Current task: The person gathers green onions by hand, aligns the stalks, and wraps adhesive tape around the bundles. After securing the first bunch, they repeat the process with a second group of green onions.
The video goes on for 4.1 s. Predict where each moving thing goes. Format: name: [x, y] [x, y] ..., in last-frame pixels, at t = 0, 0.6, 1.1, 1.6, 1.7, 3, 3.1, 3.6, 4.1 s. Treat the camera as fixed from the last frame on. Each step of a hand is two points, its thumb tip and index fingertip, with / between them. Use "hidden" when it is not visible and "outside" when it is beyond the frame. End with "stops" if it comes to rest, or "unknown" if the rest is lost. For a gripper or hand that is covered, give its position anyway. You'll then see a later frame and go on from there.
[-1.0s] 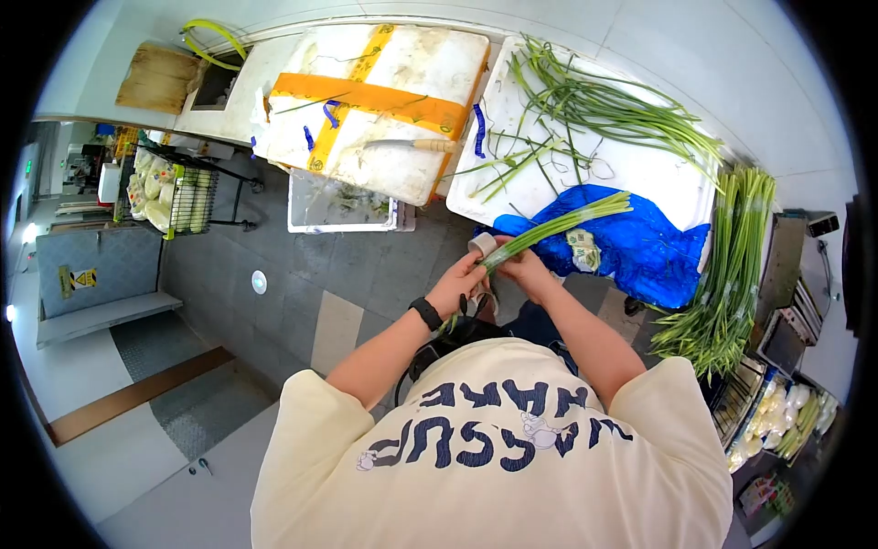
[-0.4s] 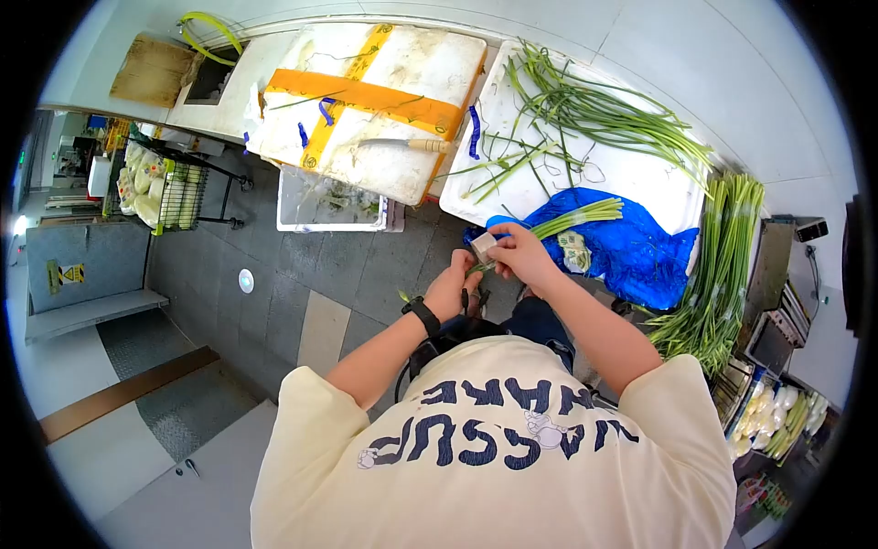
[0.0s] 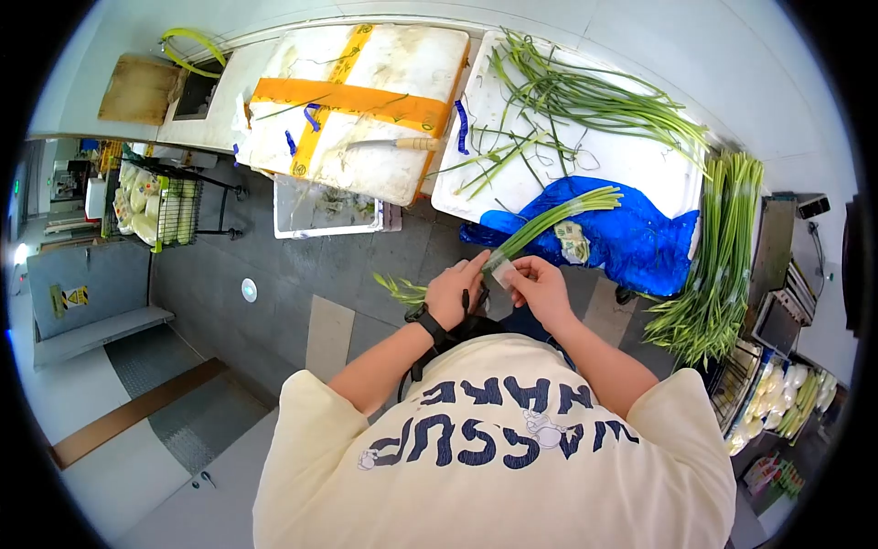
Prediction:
bundle of green onions: [513, 246] [508, 244] [513, 242] [520, 234] [521, 234] [508, 229] [506, 232] [506, 239] [505, 175]
roll of clear adhesive tape: [505, 274] [479, 252] [478, 245] [480, 244] [488, 255] hidden hidden hidden [533, 283]
left hand: [478, 279]/[484, 255] [479, 266]/[477, 259] [481, 270]/[483, 254] [477, 274]/[473, 256] [478, 271]/[478, 257] [493, 243]/[482, 241] [490, 250]/[477, 242] [489, 260]/[476, 255] [477, 226]/[474, 224]
right hand: [508, 275]/[508, 270] [491, 258]/[488, 251] [515, 259]/[516, 262] [480, 246]/[483, 231] [490, 254]/[495, 248] [487, 251]/[490, 261] [488, 254]/[492, 263] [484, 263]/[482, 262] [532, 278]/[535, 284]

